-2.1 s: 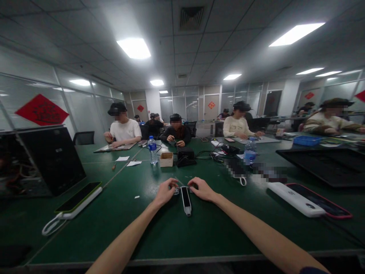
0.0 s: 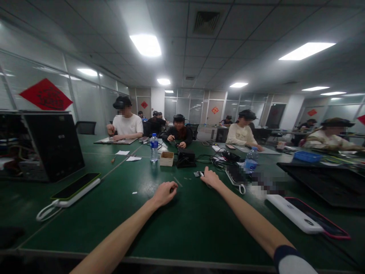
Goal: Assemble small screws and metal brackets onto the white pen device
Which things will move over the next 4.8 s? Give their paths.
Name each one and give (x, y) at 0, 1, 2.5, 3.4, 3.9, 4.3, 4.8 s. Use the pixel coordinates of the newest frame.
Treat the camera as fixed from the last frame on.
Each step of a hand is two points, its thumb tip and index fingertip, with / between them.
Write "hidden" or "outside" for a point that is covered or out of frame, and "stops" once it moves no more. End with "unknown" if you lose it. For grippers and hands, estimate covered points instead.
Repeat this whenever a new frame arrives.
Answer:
white pen device: (202, 174) hidden hidden (213, 175) stops
right hand: (203, 177)/(206, 171) (208, 170)/(207, 164) (209, 169)/(207, 164) (208, 169)/(214, 162) (207, 168)/(217, 166) stops

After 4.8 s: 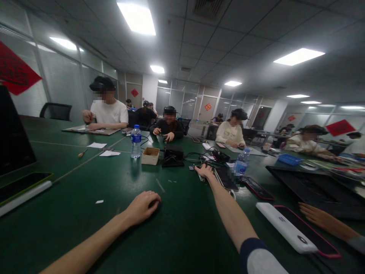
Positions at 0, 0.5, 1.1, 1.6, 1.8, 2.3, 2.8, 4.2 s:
white pen device: (201, 174) (200, 173) (200, 172) (200, 172) (200, 172) (196, 170) (196, 169) (201, 172)

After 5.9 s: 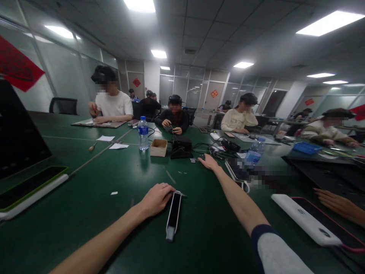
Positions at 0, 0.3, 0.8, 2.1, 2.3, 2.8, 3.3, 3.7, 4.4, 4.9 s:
small metal bracket: (193, 161) (193, 161) (193, 161) (193, 161) (191, 168) (195, 173) stops
right hand: (198, 158)/(203, 154) (196, 158)/(200, 154) (193, 158)/(196, 158) (193, 162)/(192, 162) (191, 169)/(188, 168) (193, 159)/(194, 155) (196, 162)/(194, 162) (191, 160)/(194, 159) (194, 161)/(194, 162) (184, 185)/(182, 185)

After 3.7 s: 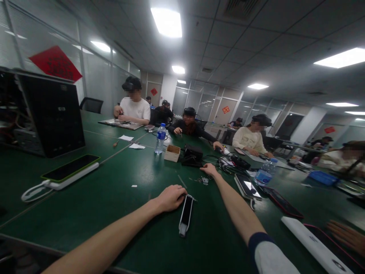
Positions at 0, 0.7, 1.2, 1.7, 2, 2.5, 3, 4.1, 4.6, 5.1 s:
left hand: (184, 197)/(187, 197) (184, 197)/(187, 197) (180, 191)/(183, 192) stops
right hand: (201, 169)/(203, 168) (204, 170)/(204, 171) (196, 189)/(194, 189) (194, 192)/(192, 192) (194, 194)/(191, 192) (192, 195)/(189, 193) (204, 179)/(205, 177) (204, 180)/(202, 180) (203, 181)/(203, 183) (194, 192)/(193, 193)

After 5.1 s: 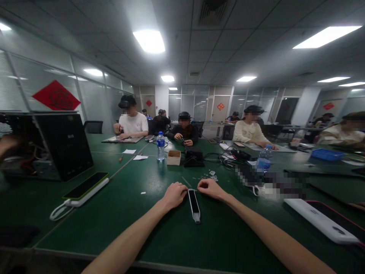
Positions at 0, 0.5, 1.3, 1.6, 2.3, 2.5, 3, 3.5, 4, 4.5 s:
right hand: (199, 189)/(198, 191) (197, 192)/(198, 191) (196, 191)/(194, 190) (195, 191)/(193, 188) (206, 181)/(203, 179) (211, 177)/(209, 177) (210, 178)/(209, 177) (204, 185)/(205, 185) (201, 192)/(200, 190) (198, 193)/(196, 188)

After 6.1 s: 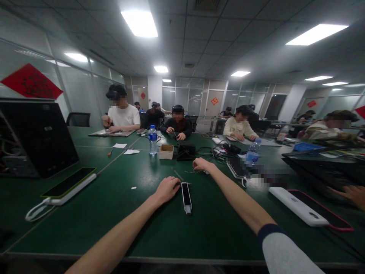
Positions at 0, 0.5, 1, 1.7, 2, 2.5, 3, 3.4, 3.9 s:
right hand: (197, 171)/(195, 169) (195, 174)/(194, 173) (192, 184)/(189, 183) (192, 184)/(190, 183) (190, 186)/(189, 183) (190, 185)/(189, 184) (190, 185)/(189, 184) (197, 180)/(194, 178) (201, 172)/(198, 171)

